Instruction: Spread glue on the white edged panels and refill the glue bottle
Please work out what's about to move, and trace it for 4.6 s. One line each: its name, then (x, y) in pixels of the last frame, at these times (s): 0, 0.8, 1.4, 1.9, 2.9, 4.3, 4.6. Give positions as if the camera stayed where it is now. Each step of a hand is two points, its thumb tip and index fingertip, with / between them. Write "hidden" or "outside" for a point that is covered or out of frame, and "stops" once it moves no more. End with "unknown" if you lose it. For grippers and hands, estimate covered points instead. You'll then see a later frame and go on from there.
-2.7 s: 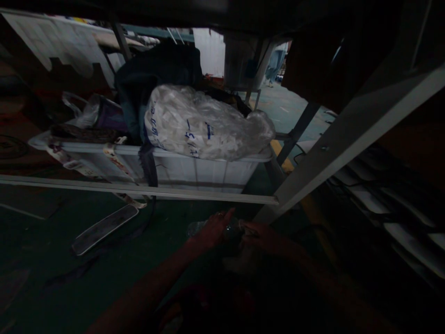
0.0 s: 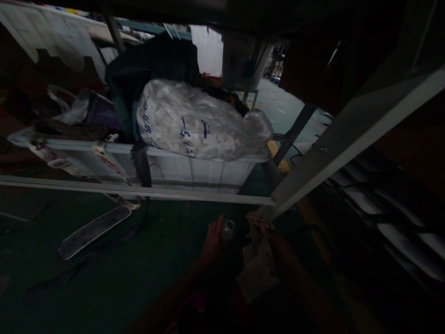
clear plastic bottle: (227, 232) (215, 236) stops
beige cloth rag: (257, 266) (246, 277) (200, 251) (188, 232) (178, 257) (139, 285) (141, 285)
left hand: (228, 237)/(224, 216) (177, 217)/(201, 208) (174, 209)/(199, 205) (170, 216)/(196, 211) (173, 228)/(174, 216) (134, 211)/(134, 236) unknown
right hand: (261, 225)/(252, 223) (232, 234)/(229, 229) (197, 216)/(191, 215) (191, 214)/(183, 210) (188, 227)/(178, 223) (157, 264)/(135, 272) (159, 260)/(140, 266)

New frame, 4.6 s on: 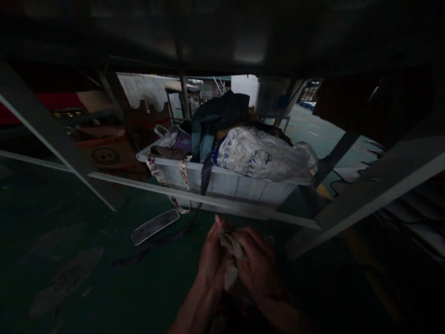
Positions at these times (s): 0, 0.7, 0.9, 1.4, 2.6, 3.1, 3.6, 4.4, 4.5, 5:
beige cloth rag: (232, 259) (227, 255) (238, 262) (226, 250) (215, 249) (233, 236) (243, 259) (309, 281) (309, 281) (289, 276)
right hand: (241, 245)/(229, 246) (238, 246)/(225, 245) (242, 247)/(229, 243) (241, 242)/(230, 242) (220, 248)/(206, 233) (231, 230)/(221, 214) (250, 217)/(245, 211) (291, 247)/(293, 232) (289, 249)/(291, 234) (278, 257)/(277, 255)

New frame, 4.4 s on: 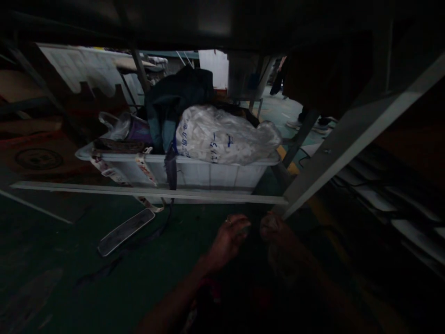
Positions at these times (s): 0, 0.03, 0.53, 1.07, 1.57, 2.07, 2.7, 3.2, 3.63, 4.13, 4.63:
clear plastic bottle: (241, 234) (244, 234) (248, 233) (247, 235) (249, 237) hidden hidden hidden hidden (233, 250) (233, 250)
beige cloth rag: (280, 255) (279, 255) (264, 254) (259, 246) (275, 245) (260, 238) (229, 255) (215, 261) (221, 260) (267, 259) (285, 256)
left hand: (244, 233)/(250, 224) (246, 234)/(255, 227) (245, 228)/(255, 216) (243, 230)/(258, 222) (246, 237)/(256, 226) (225, 187)/(257, 183) (210, 192)/(234, 180) (204, 194)/(226, 180) (220, 210)/(236, 188) (235, 217)/(188, 178) (244, 232)/(206, 188)
right hand: (263, 228)/(265, 213) (262, 230)/(264, 215) (253, 239)/(253, 237) (254, 232)/(251, 224) (275, 223)/(271, 220) (261, 220)/(256, 207) (225, 219)/(211, 216) (213, 225)/(198, 217) (224, 211)/(213, 204) (254, 232)/(244, 217) (279, 240)/(263, 240)

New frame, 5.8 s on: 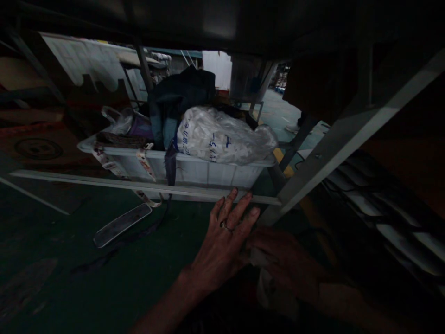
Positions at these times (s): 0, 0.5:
beige cloth rag: (268, 278) (262, 230)
left hand: (251, 246)/(255, 208) (247, 243)/(271, 224)
right hand: (253, 255)/(248, 258) (265, 223)/(250, 212)

